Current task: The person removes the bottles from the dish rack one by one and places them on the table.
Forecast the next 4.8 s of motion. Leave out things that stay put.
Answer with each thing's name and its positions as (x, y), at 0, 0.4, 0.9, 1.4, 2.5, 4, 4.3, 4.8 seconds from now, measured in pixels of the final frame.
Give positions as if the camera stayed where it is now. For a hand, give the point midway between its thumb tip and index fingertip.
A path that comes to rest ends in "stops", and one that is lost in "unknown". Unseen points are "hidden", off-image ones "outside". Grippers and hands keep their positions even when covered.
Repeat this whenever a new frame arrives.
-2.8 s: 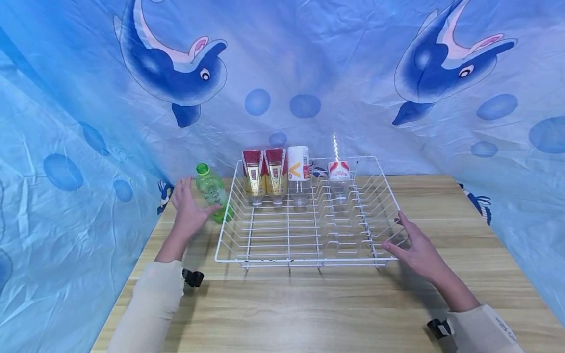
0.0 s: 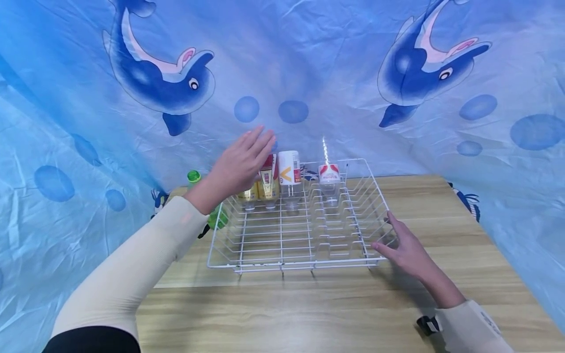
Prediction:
left hand: (263, 159) (275, 154) (293, 155) (300, 156) (322, 150) (326, 162) stops

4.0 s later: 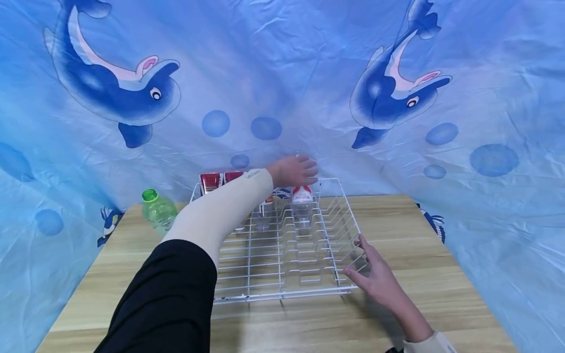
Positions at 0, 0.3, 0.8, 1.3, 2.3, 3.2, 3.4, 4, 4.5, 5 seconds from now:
clear plastic bottle with red and white label: (302, 191) (302, 191) (302, 191) (302, 190) (302, 181) (305, 178) (306, 176) (309, 173) (310, 174) (311, 182)
left hand: (299, 180) (298, 181) (296, 181) (296, 180) (296, 170) (298, 174) (301, 177) (306, 179) (313, 180) (317, 188)

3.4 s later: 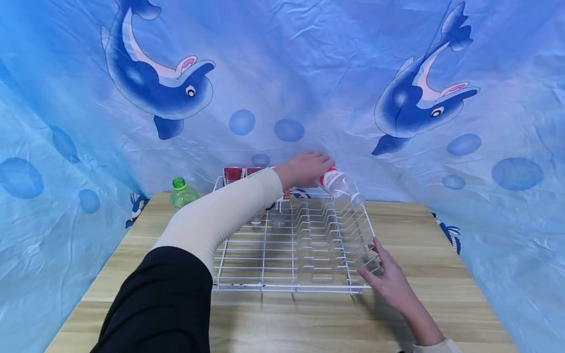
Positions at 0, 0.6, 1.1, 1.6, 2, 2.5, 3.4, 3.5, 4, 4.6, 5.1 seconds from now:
clear plastic bottle with red and white label: (330, 177) (333, 175) (335, 176) (336, 183) (335, 189) (331, 197) (333, 217) (333, 219) (336, 227) (336, 231) (336, 232)
left hand: (322, 178) (328, 181) (335, 182) (339, 190) (338, 198) (336, 206) (336, 229) (336, 231) (340, 240) (339, 243) (338, 246)
right hand: (365, 255) (365, 254) (366, 254) (366, 253) (366, 253) (366, 255) (355, 249) (352, 249) (340, 250) (334, 249) (328, 248)

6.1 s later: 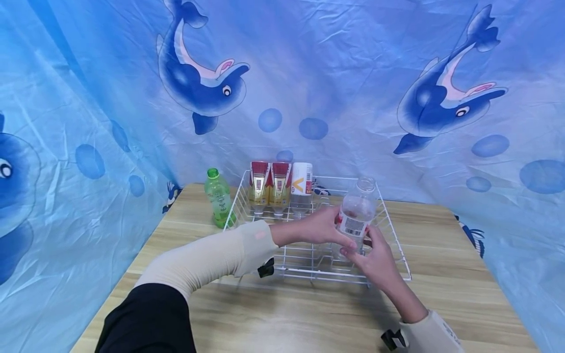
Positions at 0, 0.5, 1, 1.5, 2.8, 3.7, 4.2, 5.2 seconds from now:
clear plastic bottle with red and white label: (353, 223) (356, 223) (359, 220) (367, 218) (372, 218) (379, 216) (391, 211) (440, 200)
left hand: (354, 236) (346, 229) (331, 227) (315, 226) (264, 228) (233, 233) stops
right hand: (345, 239) (347, 239) (349, 236) (355, 234) (362, 234) (368, 232) (378, 225) (420, 215)

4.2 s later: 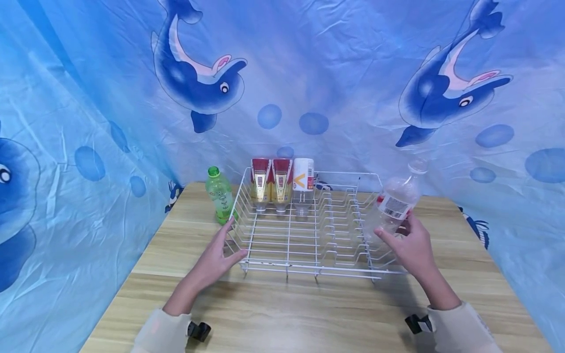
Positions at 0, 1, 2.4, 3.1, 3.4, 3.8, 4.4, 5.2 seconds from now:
clear plastic bottle with red and white label: (395, 206) (441, 193) (424, 213) (420, 215) stops
right hand: (382, 220) (424, 210) (418, 228) (417, 231) (415, 231) (415, 231) (414, 231) (422, 225)

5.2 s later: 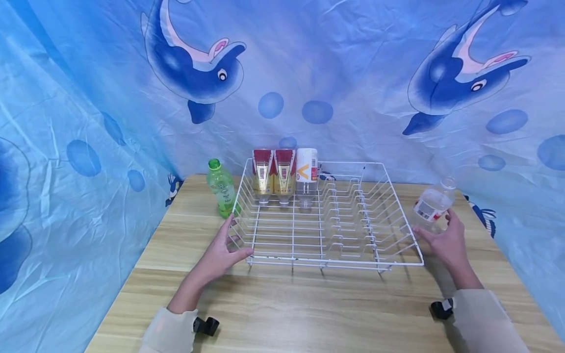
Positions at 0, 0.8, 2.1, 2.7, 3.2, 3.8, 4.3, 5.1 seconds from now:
right hand: (430, 216) (451, 208) (462, 178) (443, 170) (425, 169) (388, 171) (375, 173) (340, 177)

